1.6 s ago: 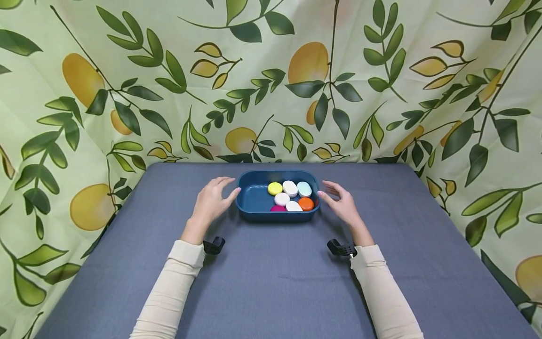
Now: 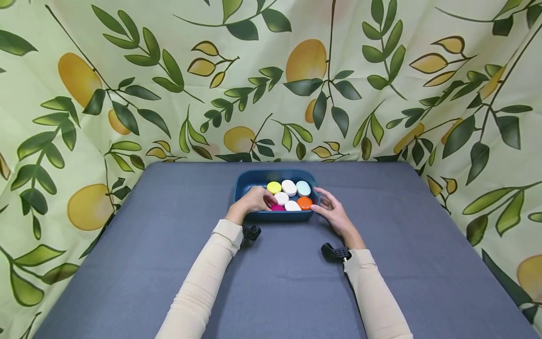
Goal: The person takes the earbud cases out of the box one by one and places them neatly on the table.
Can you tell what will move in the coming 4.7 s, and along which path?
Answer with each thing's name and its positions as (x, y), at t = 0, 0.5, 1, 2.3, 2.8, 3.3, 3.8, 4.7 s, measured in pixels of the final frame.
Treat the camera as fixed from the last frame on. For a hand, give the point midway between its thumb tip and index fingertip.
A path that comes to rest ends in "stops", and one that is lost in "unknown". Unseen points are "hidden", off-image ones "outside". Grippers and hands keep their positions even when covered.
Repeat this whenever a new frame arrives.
round magenta earbud case: (278, 208) (277, 206) (273, 202) (299, 237) (303, 241) stops
left hand: (276, 210) (276, 207) (274, 202) (302, 239) (307, 242) (307, 240) (302, 227) (295, 199)

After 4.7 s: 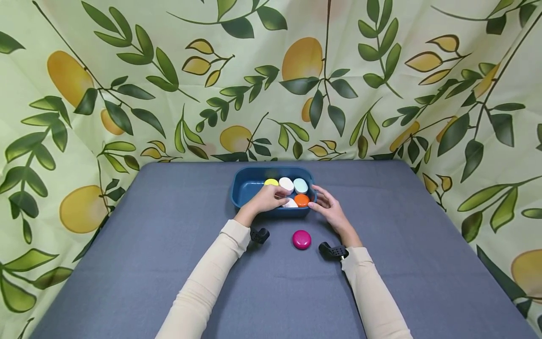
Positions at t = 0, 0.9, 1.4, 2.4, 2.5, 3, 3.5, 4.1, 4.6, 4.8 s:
oblong white earbud case: (290, 203) (288, 204) (287, 199) (279, 223) (279, 226) (278, 235) stops
left hand: (292, 198) (287, 206) (286, 201) (277, 226) (277, 228) (278, 237) (280, 241) (278, 239) (279, 234) (277, 220)

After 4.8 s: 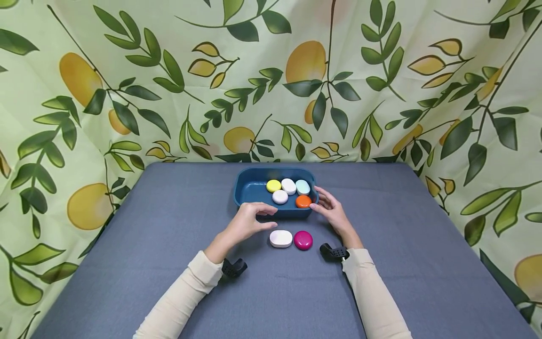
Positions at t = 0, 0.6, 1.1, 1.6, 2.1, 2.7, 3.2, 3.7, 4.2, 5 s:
round pale pink earbud case: (280, 197) (280, 197) (280, 197) (279, 200) (278, 197) (279, 200) (280, 193) (277, 195) (267, 213) (257, 236)
left hand: (279, 220) (281, 197) (285, 197) (282, 200) (280, 199) (282, 200) (282, 195) (277, 196) (268, 215) (257, 239)

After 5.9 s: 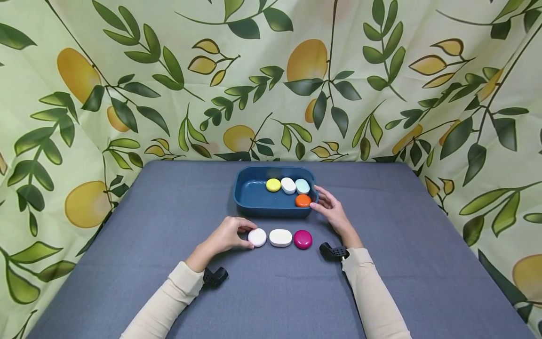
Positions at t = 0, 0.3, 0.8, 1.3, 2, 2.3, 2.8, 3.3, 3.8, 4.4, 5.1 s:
round orange earbud case: (303, 201) (303, 201) (303, 201) (303, 201) (303, 201) (303, 201) (303, 200) (303, 198) (300, 198) (299, 213) (306, 252)
left hand: (257, 240) (257, 234) (272, 219) (293, 206) (305, 196) (306, 201) (307, 202) (307, 199) (304, 199) (303, 215) (310, 256)

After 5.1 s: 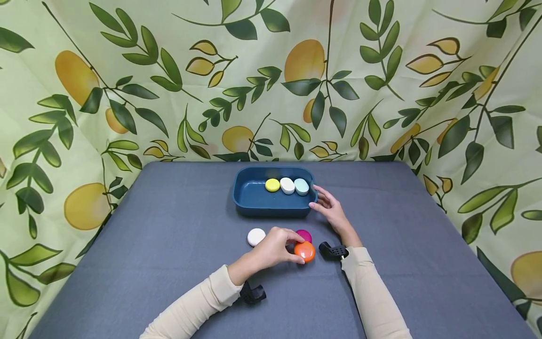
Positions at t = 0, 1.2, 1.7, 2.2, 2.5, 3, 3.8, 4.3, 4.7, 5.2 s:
left hand: (309, 255) (308, 265) (309, 261) (289, 212) (280, 195) (279, 183) (275, 184) (275, 184) (276, 184) (282, 187)

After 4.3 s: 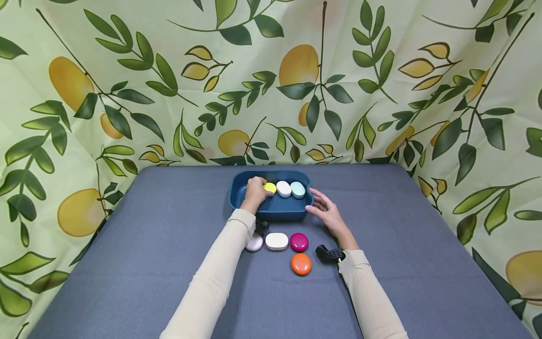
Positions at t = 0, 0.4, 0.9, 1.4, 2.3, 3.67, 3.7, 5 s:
round yellow earbud case: (269, 189) (270, 190) (275, 191) (278, 207) (275, 250) (278, 264) stops
left hand: (271, 187) (272, 187) (278, 190) (280, 208) (278, 254) (280, 268) (280, 268) (280, 206)

